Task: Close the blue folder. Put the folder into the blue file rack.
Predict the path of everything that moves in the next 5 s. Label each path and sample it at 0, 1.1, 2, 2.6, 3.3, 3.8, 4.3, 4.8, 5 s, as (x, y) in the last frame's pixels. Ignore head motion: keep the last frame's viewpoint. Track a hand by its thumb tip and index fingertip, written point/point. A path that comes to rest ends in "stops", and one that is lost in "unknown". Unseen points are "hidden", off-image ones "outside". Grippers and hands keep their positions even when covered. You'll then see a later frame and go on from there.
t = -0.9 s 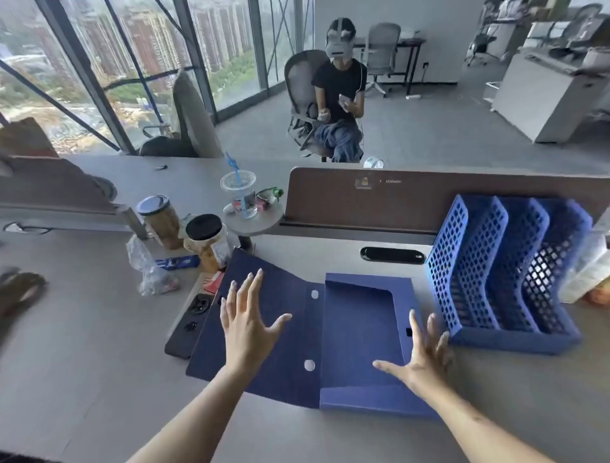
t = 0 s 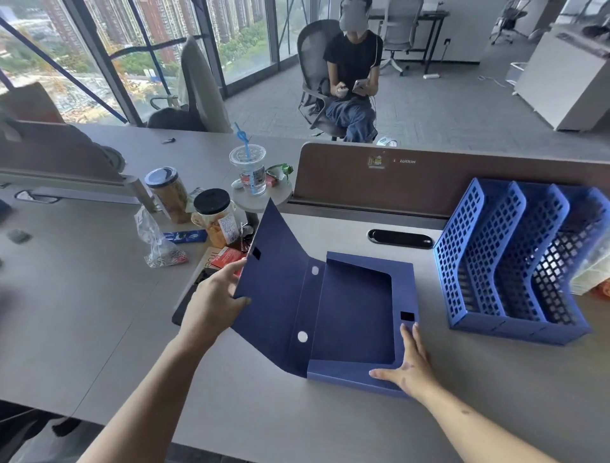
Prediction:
blue box folder: (343, 317) (368, 311) (375, 322) (372, 298) (477, 264) (580, 270) (557, 234) (555, 209) (541, 213)
left hand: (249, 301)/(247, 257) (370, 318)/(317, 281) (381, 331)/(345, 286) (376, 313)/(337, 271) (456, 291)/(421, 222) (596, 216)/(530, 189) (577, 190)/(532, 168) (570, 215)/(531, 159) (549, 225)/(522, 169)
right hand: (369, 371)/(404, 323) (403, 318)/(411, 295) (428, 347)/(418, 317) (421, 317)/(429, 284) (524, 273)/(600, 201) outside (573, 252)/outside (530, 260)/outside (513, 267)/(599, 239)

